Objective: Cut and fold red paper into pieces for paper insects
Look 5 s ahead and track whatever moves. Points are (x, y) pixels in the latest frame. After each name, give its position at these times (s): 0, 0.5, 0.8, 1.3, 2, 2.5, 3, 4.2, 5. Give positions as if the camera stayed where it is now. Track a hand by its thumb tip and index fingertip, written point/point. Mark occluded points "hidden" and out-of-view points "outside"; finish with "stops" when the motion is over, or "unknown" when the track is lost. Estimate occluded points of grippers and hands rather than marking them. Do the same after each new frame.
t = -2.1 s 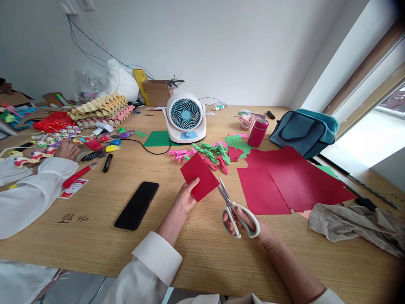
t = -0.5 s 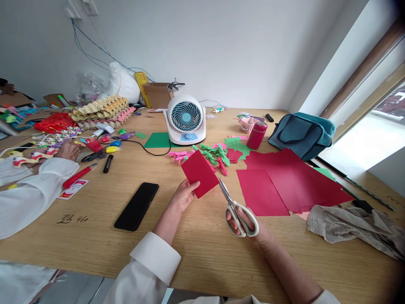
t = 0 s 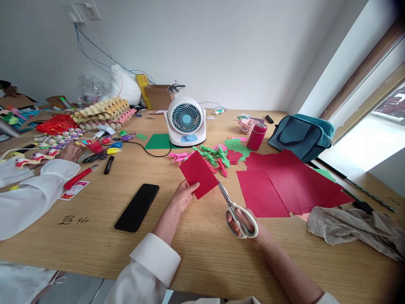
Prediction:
small red paper rectangle: (199, 175) (202, 177) (205, 179) (205, 179) (209, 180) (208, 185) (209, 186) (210, 188) (211, 189)
left hand: (201, 183)/(199, 177) (204, 186)/(203, 179) (207, 188)/(206, 181) (208, 189)/(206, 181) (208, 190)/(209, 181) (204, 184)/(204, 181) (205, 186)/(205, 183) (208, 187)/(207, 185) (209, 188)/(208, 185)

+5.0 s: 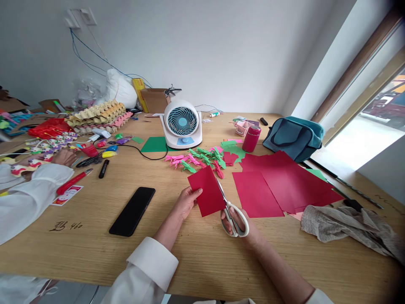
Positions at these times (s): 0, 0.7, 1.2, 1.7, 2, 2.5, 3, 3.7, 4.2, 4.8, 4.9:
small red paper rectangle: (207, 191) (207, 191) (208, 192) (206, 189) (209, 193) (210, 196) (210, 195) (212, 198) stops
left hand: (205, 190)/(204, 187) (204, 190)/(204, 187) (204, 190)/(205, 188) (203, 188)/(203, 184) (205, 191)/(206, 188) (206, 193)/(209, 190) (206, 193)/(208, 190) (208, 196)/(211, 192) stops
right hand: (228, 208)/(222, 218) (228, 209)/(223, 219) (228, 208)/(221, 219) (229, 207)/(219, 216) (231, 206)/(219, 215) (231, 206)/(226, 221) (231, 206)/(225, 218) (230, 205)/(229, 224) stops

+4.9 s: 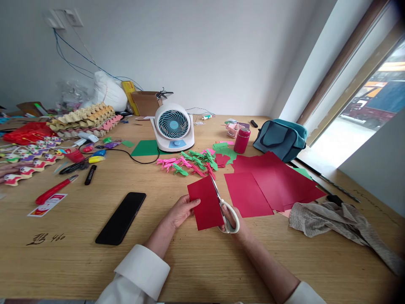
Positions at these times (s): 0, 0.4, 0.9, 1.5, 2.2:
small red paper rectangle: (205, 202) (206, 203) (206, 204) (200, 198) (173, 193)
white-handled scissors: (223, 206) (223, 206) (224, 206) (236, 198) (291, 202)
left hand: (202, 200)/(205, 197) (203, 202)/(205, 197) (203, 202)/(206, 197) (198, 195)/(197, 191) (169, 188)/(163, 177)
right hand: (221, 205)/(221, 222) (221, 205)/(221, 223) (222, 204)/(220, 222) (238, 197)/(228, 204) (288, 207)/(293, 207)

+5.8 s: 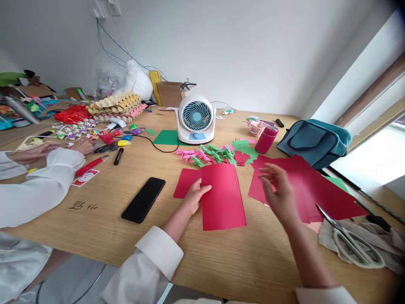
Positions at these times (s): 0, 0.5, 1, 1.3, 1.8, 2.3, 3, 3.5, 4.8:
larger red paper rectangle: (222, 196) (223, 197) (220, 197) (221, 191) (232, 192) (232, 194) (232, 196) (236, 191) (221, 202)
left hand: (213, 187)/(212, 179) (215, 187)/(211, 182) (214, 187)/(210, 181) (212, 186)/(204, 170) (215, 191)/(218, 185) (211, 183)/(220, 187) (217, 189)/(216, 191) (224, 198)/(224, 193) (215, 189)/(212, 182)

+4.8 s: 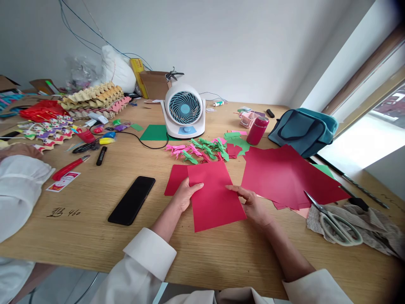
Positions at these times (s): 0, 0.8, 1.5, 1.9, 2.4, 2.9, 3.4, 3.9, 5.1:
larger red paper rectangle: (214, 196) (217, 187) (218, 188) (223, 194) (224, 196) (224, 195) (224, 195) (224, 195) (223, 201)
left hand: (206, 184)/(203, 177) (205, 183)/(205, 177) (204, 180)/(206, 179) (210, 185)/(211, 184) (212, 186)/(210, 175) (210, 185)/(204, 190) stops
right hand: (231, 200)/(226, 190) (233, 189)/(236, 196) (233, 189)/(236, 190) (238, 186)/(235, 185) (240, 186)/(239, 190) (240, 186)/(240, 190) (240, 186)/(240, 190) (241, 185)/(242, 191) (235, 190)/(237, 193)

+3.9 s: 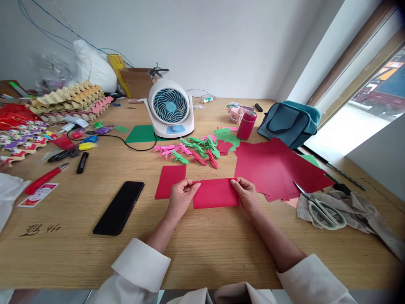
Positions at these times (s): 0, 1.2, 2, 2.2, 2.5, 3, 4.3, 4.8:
larger red paper rectangle: (215, 193) (215, 199) (213, 207) stops
left hand: (200, 184)/(194, 191) (200, 187)/(197, 192) (197, 196)/(196, 197) (197, 196)/(198, 190) (202, 195)/(208, 199) (224, 217)/(217, 205) (231, 238)/(220, 207) (227, 241)/(221, 211)
right hand: (232, 182)/(234, 188) (226, 187)/(229, 190) (228, 197)/(228, 198) (227, 196)/(226, 191) (228, 195)/(223, 199) (228, 195)/(223, 198) (223, 202)/(212, 199) (224, 200)/(211, 197)

